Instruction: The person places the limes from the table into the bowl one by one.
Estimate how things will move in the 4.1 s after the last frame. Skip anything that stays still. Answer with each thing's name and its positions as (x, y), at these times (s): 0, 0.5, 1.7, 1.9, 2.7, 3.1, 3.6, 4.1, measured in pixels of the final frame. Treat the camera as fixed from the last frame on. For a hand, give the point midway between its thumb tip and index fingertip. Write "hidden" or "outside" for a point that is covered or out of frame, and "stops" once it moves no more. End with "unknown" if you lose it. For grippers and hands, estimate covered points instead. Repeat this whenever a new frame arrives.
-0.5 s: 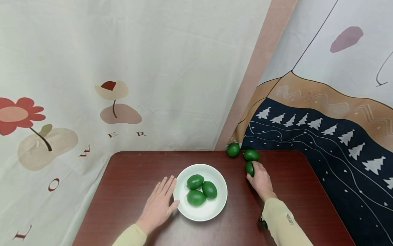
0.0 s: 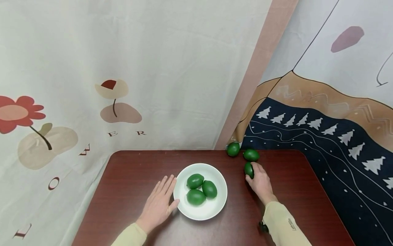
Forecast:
green lime: (249, 169) (248, 170) (245, 169) (245, 170) (240, 171) (237, 171) (229, 173) (223, 174)
right hand: (244, 169) (243, 170) (239, 170) (239, 170) (234, 171) (231, 172) (224, 173) (217, 174)

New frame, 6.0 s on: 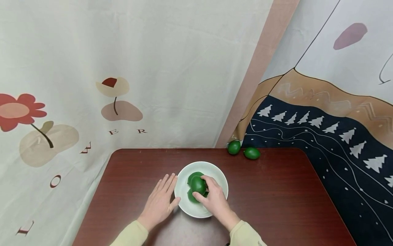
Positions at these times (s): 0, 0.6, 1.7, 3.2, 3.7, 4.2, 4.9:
green lime: (198, 186) (193, 188) (186, 187) (189, 193) stops
right hand: (191, 186) (186, 187) (181, 186) (195, 189) (204, 186) (211, 182) (221, 175)

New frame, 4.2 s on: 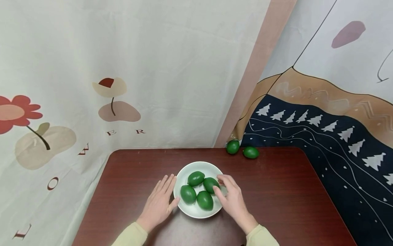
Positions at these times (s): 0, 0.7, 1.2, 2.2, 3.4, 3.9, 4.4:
right hand: (210, 182) (220, 175) (223, 172) (227, 164) (232, 154) (231, 152) (231, 150)

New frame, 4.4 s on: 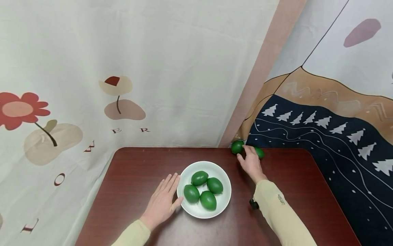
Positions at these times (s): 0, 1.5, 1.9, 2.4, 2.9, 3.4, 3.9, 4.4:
green lime: (238, 147) (237, 146) (235, 148) (233, 149) (233, 152) (231, 154) stops
right hand: (235, 150) (233, 145) (231, 145) (229, 148) (228, 151) (225, 153) stops

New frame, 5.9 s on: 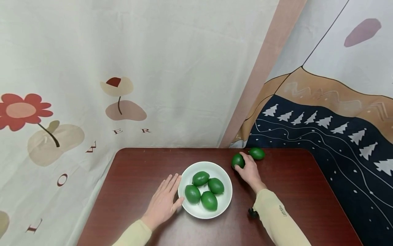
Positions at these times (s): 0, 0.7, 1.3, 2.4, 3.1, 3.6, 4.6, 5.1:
green lime: (238, 161) (243, 163) (244, 165) (238, 167) (231, 172) (229, 177) (224, 181) (222, 182)
right hand: (233, 159) (237, 161) (238, 162) (234, 165) (227, 171) (224, 176) (218, 180) (216, 181)

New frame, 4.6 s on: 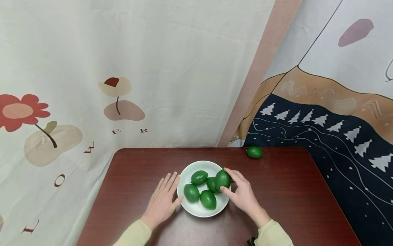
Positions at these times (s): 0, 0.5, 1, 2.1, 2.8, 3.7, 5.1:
green lime: (223, 180) (221, 181) (215, 184) (209, 187) (208, 186) (203, 186) (203, 186)
right hand: (217, 179) (214, 180) (210, 183) (203, 185) (202, 183) (204, 184) (218, 180)

